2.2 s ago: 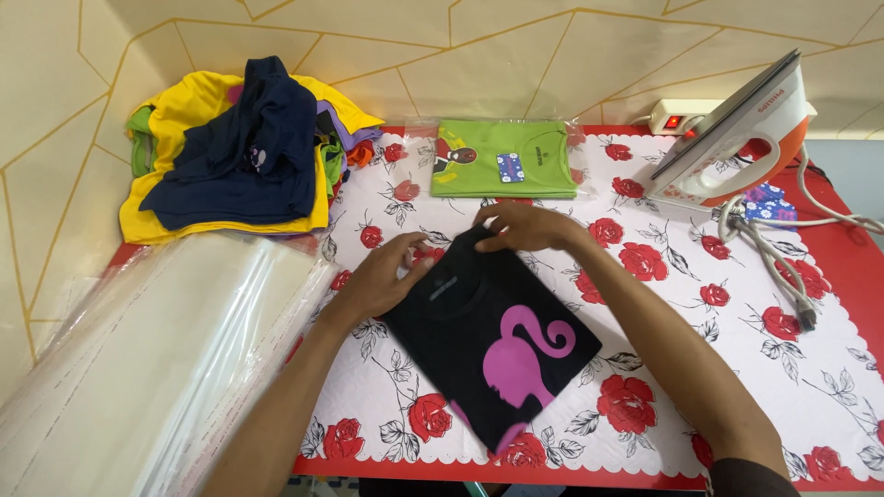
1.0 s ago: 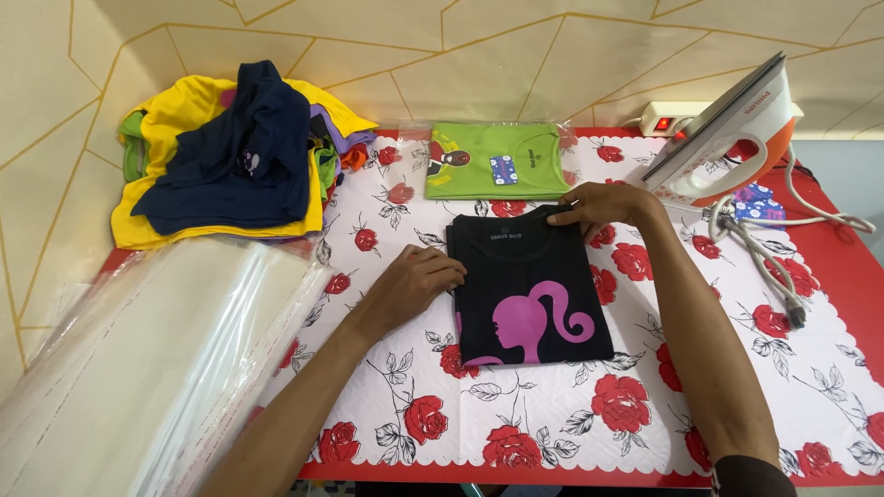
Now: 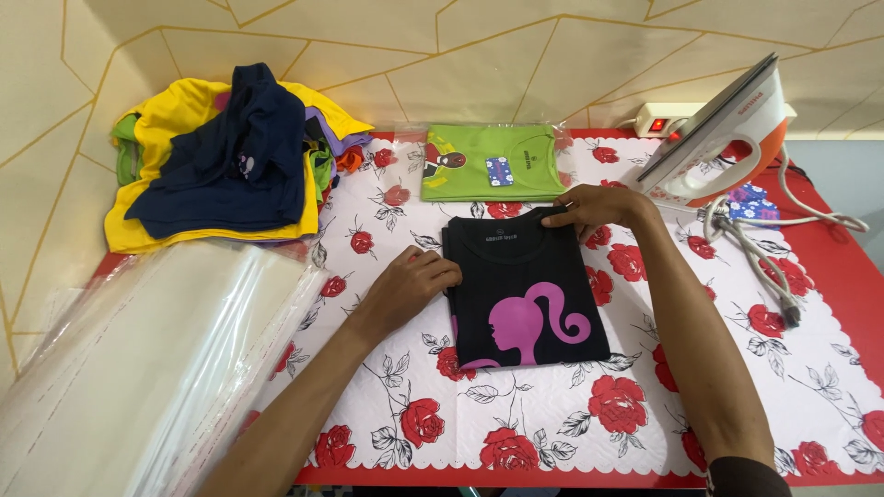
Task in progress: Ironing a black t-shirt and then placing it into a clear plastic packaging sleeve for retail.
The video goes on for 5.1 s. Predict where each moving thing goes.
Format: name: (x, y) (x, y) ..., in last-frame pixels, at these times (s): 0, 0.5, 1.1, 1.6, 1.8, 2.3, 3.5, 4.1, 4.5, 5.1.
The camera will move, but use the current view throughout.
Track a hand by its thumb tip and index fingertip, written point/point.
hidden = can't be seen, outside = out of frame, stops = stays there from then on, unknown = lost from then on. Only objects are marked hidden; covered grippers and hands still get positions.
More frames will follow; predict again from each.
folded black t-shirt with pink print: (524, 290) (521, 290) (541, 283) (540, 283) (541, 283) (492, 287) (443, 287) (406, 284) (399, 284) (398, 288)
left hand: (452, 282)/(458, 281) (448, 285)/(454, 283) (449, 287)/(455, 276) (471, 365)/(486, 309) (471, 337)/(473, 328) (403, 332)/(403, 326) (477, 343)/(485, 284) (440, 334)/(441, 276) (423, 323)/(419, 267) (213, 357)/(200, 327)
right hand: (549, 221)/(549, 223) (544, 222)/(549, 221) (588, 229)/(600, 221) (556, 229)/(570, 208) (573, 229)/(585, 214) (532, 245)/(541, 236) (501, 221)/(508, 209) (479, 243)/(461, 218) (489, 245)/(474, 226) (504, 251)/(488, 238)

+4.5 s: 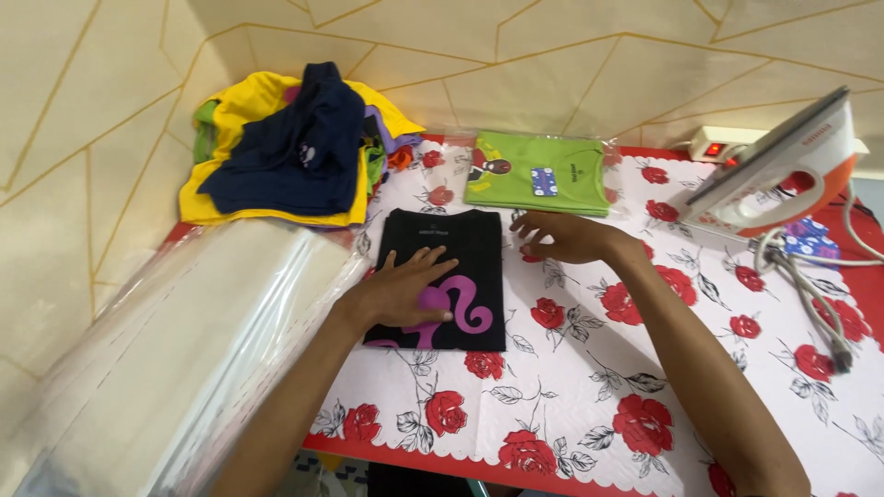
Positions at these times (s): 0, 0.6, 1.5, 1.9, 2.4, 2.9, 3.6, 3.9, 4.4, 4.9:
clear plastic packaging sleeve: hidden hidden hidden hidden (216, 350) (277, 351) (303, 363) (312, 366) (344, 370) (389, 362)
left hand: (455, 317)/(456, 264) (259, 324)/(251, 296) (272, 328)/(265, 286) (202, 322)/(151, 319) (205, 333)/(192, 304) (366, 355)/(372, 333) (436, 443)/(431, 382) (437, 451)/(442, 410) (349, 394)/(392, 391) (272, 323)/(252, 306)
right hand: (526, 251)/(513, 231) (541, 258)/(526, 244) (543, 262)/(532, 242) (542, 262)/(530, 242) (545, 259)/(532, 241) (529, 257)/(512, 235) (421, 337)/(387, 270) (416, 338)/(379, 287) (420, 296)/(439, 318) (490, 298)/(477, 286)

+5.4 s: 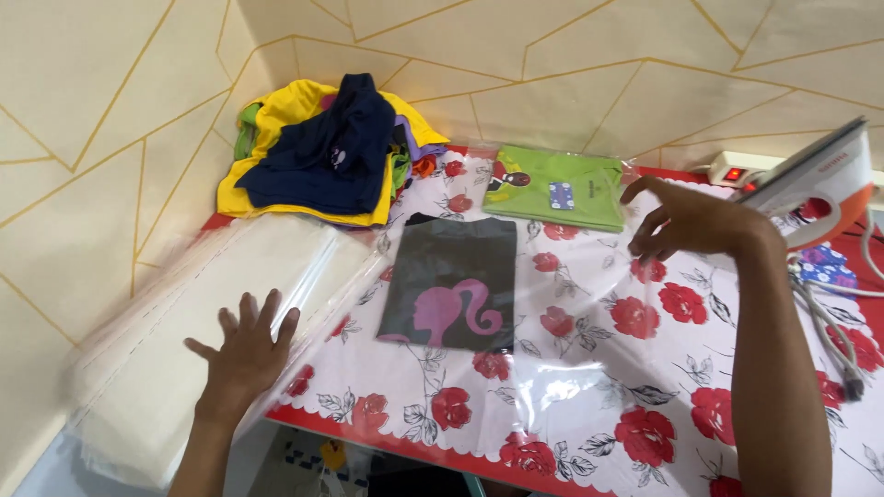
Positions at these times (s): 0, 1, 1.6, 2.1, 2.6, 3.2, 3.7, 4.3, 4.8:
clear plastic packaging sleeve: (518, 324) (591, 309) (610, 207) (627, 156) (646, 101) (635, 271) (605, 340) (599, 337) (598, 333)
white and orange clothes iron: (815, 191) (815, 191) (815, 191) (815, 191) (815, 191) (815, 191) (815, 191) (825, 183) (808, 166)
left hand: (292, 312)/(277, 292) (732, 219)/(733, 192) (737, 52)/(687, 54) unknown
right hand: (650, 249)/(625, 210) (761, 215)/(755, 125) (760, 205)/(747, 162) (707, 250)/(672, 229) (842, 168)/(853, 152) (801, 190)/(814, 168) (750, 226)/(742, 221) (826, 208)/(833, 198) (830, 180)/(843, 178)

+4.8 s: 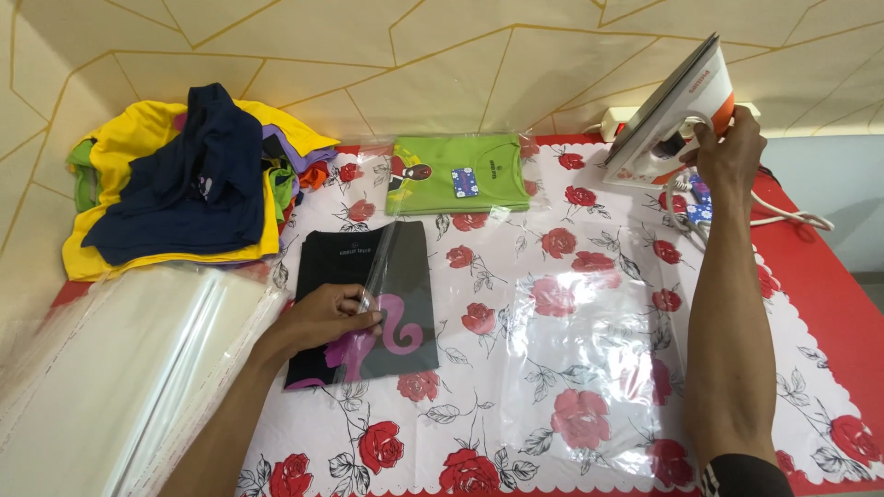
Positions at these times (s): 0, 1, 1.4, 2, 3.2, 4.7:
folded black t-shirt with pink print: (363, 301) (363, 301) (363, 301) (363, 301) (363, 302) (327, 282)
clear plastic packaging sleeve: (518, 324) (523, 327) (556, 337) (570, 336) (577, 331) (560, 326)
left hand: (382, 318)/(380, 318) (371, 313)/(376, 325) (395, 342)/(399, 346) (408, 348)/(407, 349) (408, 383)/(414, 342) (290, 291)/(296, 270)
right hand: (702, 125)/(711, 120) (522, 309)/(532, 263) (595, 326)/(583, 283) (430, 373)/(413, 350) (476, 360)/(485, 359) (419, 348)/(425, 334)

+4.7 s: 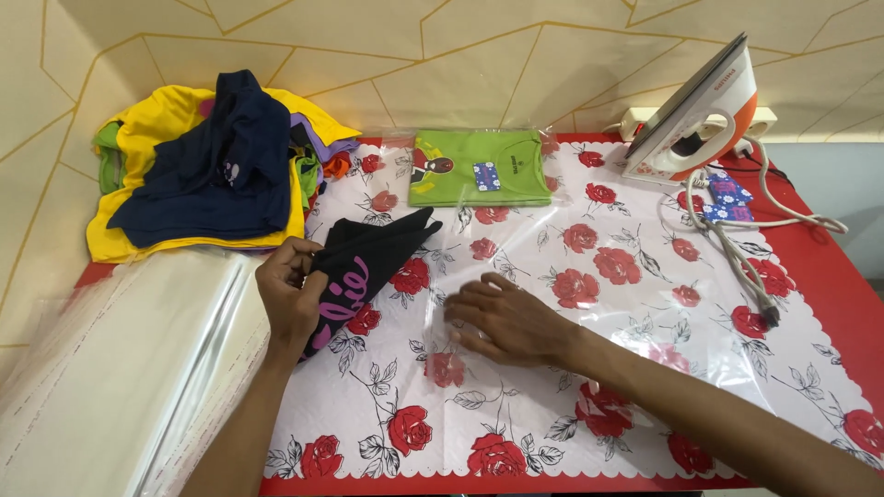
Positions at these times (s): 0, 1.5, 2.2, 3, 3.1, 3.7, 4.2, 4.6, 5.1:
folded black t-shirt with pink print: (356, 269) (364, 268) (379, 298) (390, 308) (392, 308) (396, 313) (404, 313) (406, 314) (426, 313)
clear plastic packaging sleeve: (587, 318) (577, 320) (597, 326) (601, 327) (603, 327) (601, 331) (598, 331) stops
left hand: (322, 276)/(329, 256) (350, 296)/(358, 278) (425, 360)/(438, 352) (452, 370)/(469, 354) (452, 357)/(469, 336) (453, 360)/(469, 308) (454, 356)/(471, 311) (443, 374)/(460, 317) (464, 372)/(472, 326)
right hand: (449, 335)/(450, 323) (445, 284)/(438, 258) (450, 323)/(462, 322) (451, 313)/(443, 263) (453, 304)/(449, 259) (460, 290)/(449, 257) (451, 285)/(440, 255) (482, 318)/(491, 252) (486, 327)/(493, 257)

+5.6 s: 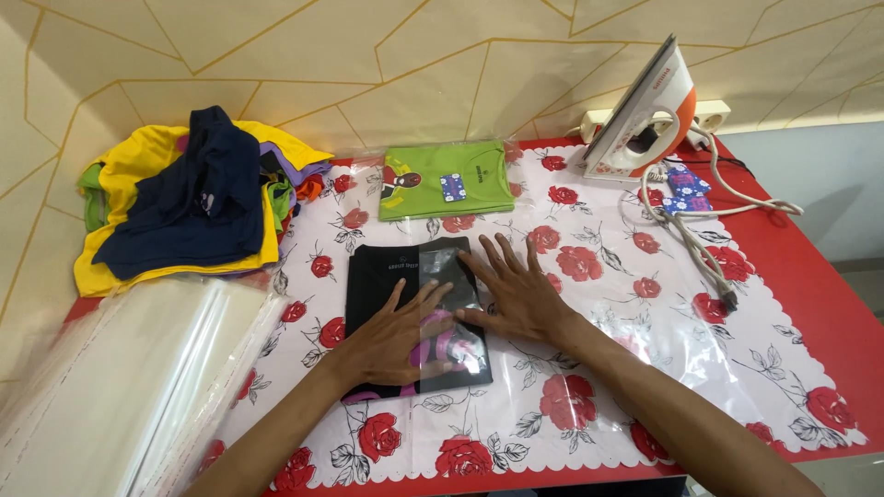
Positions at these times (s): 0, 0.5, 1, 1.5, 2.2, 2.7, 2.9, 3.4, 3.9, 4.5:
folded black t-shirt with pink print: (416, 316) (462, 306) (479, 303) (477, 306) (501, 306) (463, 304) (446, 301) (452, 298) (486, 296) (524, 291)
clear plastic packaging sleeve: (555, 324) (563, 322) (564, 320) (550, 318) (542, 321) (521, 317) (509, 317) (507, 317) (514, 308) (515, 314)
left hand: (452, 371)/(465, 325) (506, 360)/(504, 316) (500, 344)/(492, 321) (473, 360)/(496, 311) (437, 301)/(448, 267) (409, 301)/(406, 266) (389, 301)/(392, 266) (444, 340)/(452, 289) (474, 338)/(476, 275) (505, 313)/(518, 273)
right hand: (452, 317)/(458, 252) (463, 307)/(462, 253) (485, 274)/(485, 236) (551, 323)/(561, 256) (522, 321)/(534, 229) (539, 332)/(549, 252) (542, 332)/(550, 257) (588, 282)/(591, 252) (609, 260)/(596, 254) (611, 248)/(595, 237)

